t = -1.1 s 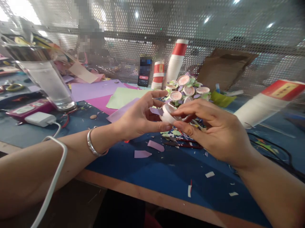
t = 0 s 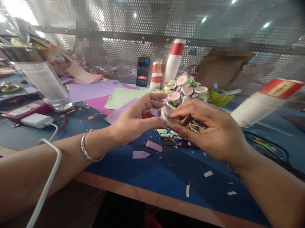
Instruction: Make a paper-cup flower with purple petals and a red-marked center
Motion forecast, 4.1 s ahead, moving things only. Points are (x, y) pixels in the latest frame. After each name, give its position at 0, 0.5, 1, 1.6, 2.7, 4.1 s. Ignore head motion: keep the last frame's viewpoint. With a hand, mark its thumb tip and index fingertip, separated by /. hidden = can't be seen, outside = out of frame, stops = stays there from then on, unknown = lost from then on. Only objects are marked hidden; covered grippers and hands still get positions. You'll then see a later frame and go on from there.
white paper-cup base with purple petals: (169, 116) (166, 122) (164, 124) (162, 128) (162, 127) (164, 119)
left hand: (171, 121)/(168, 98) (170, 125)/(168, 106) (168, 130)/(169, 111) (167, 127)/(171, 114) (164, 130)/(170, 112) (172, 135)/(170, 106)
right hand: (171, 128)/(169, 120) (168, 131)/(167, 128) (169, 132)/(164, 129) (168, 136)/(162, 135) (169, 134)/(165, 134) (174, 125)/(173, 124)

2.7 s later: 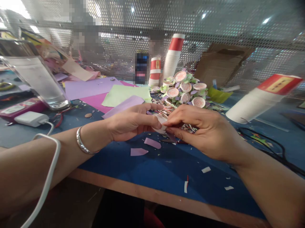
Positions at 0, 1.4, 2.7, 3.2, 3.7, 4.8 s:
white paper-cup base with purple petals: (160, 124) (162, 116) (159, 115) (162, 152) (157, 146) (157, 146)
left hand: (162, 127)/(168, 109) (170, 132)/(168, 102) (166, 125)/(162, 91) (157, 157)/(169, 156) (152, 120)/(155, 121) (159, 115)/(156, 117)
right hand: (168, 130)/(163, 131) (172, 121)/(171, 120) (180, 112)/(179, 115) (182, 133)/(181, 139) (185, 118)/(185, 125) (201, 107)/(204, 114)

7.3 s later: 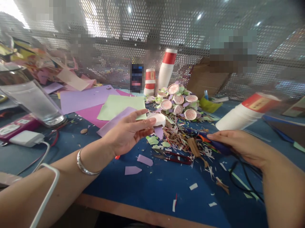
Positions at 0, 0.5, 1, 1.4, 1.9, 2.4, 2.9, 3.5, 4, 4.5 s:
white paper-cup base with purple petals: (156, 120) (155, 119) (154, 123) (157, 129) stops
blue hot glue gun: (213, 141) (217, 131) (244, 121) (227, 120) (222, 124) (217, 130) (218, 131) stops
left hand: (154, 121)/(149, 110) (161, 126)/(161, 116) (163, 127)/(161, 122) (169, 136)/(163, 128) (169, 138)/(163, 130) (166, 136)/(161, 131) (166, 136)/(158, 133) (166, 137)/(160, 132) (163, 136)/(157, 133) (161, 135)/(154, 132)
right hand: (204, 138)/(206, 143) (210, 131)/(215, 132) (250, 123)/(235, 127) (220, 129)/(211, 130) (210, 134)/(203, 138) (204, 138)/(208, 158) (202, 139)/(212, 161) (204, 140)/(213, 161) stops

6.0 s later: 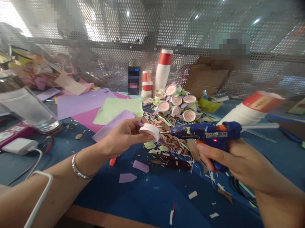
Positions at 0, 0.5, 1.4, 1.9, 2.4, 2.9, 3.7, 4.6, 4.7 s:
white paper-cup base with purple petals: (150, 132) (149, 132) (151, 136) (150, 136) (150, 136) (145, 121) (145, 119) (145, 135) (145, 135)
blue hot glue gun: (213, 137) (213, 137) hidden hidden (212, 137) (204, 129) (207, 137) (198, 142) (198, 142)
left hand: (157, 137)/(150, 134) (155, 138)/(151, 133) (155, 142)/(154, 141) (153, 142)/(151, 140) (151, 141)/(152, 138) (140, 121)/(146, 122) (143, 120)/(143, 121) (143, 132)/(147, 134) (143, 132)/(146, 134)

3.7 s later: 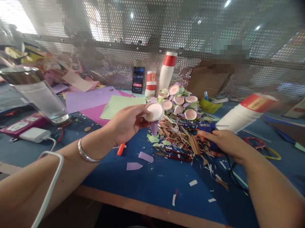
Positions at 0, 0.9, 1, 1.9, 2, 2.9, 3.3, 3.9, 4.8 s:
white paper-cup base with purple petals: (154, 112) (152, 127) (152, 127) (155, 135) (155, 136) (158, 136) (144, 118) (144, 118) (151, 127)
blue hot glue gun: (208, 131) (200, 134) stops
small green paper leaf: hidden hidden hidden (170, 139) (168, 139) (167, 138) (153, 115) (153, 115) (160, 123)
left hand: (151, 112)/(151, 114) (150, 124)/(154, 126) (150, 124)/(153, 126) (154, 133)/(159, 131) (155, 133)/(159, 132) (157, 133)/(162, 133) (142, 117)/(143, 117) (142, 117)/(146, 118) (151, 126)/(152, 126)
right hand: (198, 128)/(204, 142) (166, 141)/(166, 144) (167, 137)/(166, 140) (169, 135)/(168, 137) (168, 136)/(167, 138) (168, 133)/(169, 134) (162, 135)/(160, 137) (153, 135)/(151, 139) (158, 132)/(161, 128)

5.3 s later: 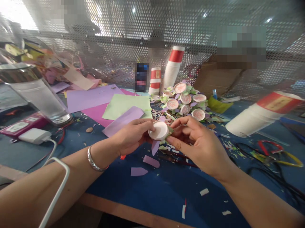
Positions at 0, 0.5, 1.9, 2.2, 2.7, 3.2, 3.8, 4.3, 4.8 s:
white paper-cup base with purple petals: (159, 131) (158, 133) (162, 131) (162, 133) (166, 136) (168, 153) (172, 142) stops
small green paper leaf: (163, 141) (162, 144) (160, 147) (160, 148) hidden hidden (167, 157) (167, 154) (166, 154)
left hand: (159, 128)/(161, 130) (158, 131)/(160, 132) (161, 129)/(159, 128) (161, 132)/(158, 131) (166, 136)/(168, 122) (171, 152)/(175, 131) (174, 136)/(171, 138) (174, 139)/(171, 135) (169, 153)/(172, 129)
right hand: (165, 137)/(171, 130) (164, 141)/(170, 130) (169, 145)/(169, 121) (168, 148)/(167, 125) (178, 136)/(175, 120) (172, 144)/(168, 127) (176, 136)/(175, 127) (177, 133)/(174, 127) (176, 136)/(175, 128)

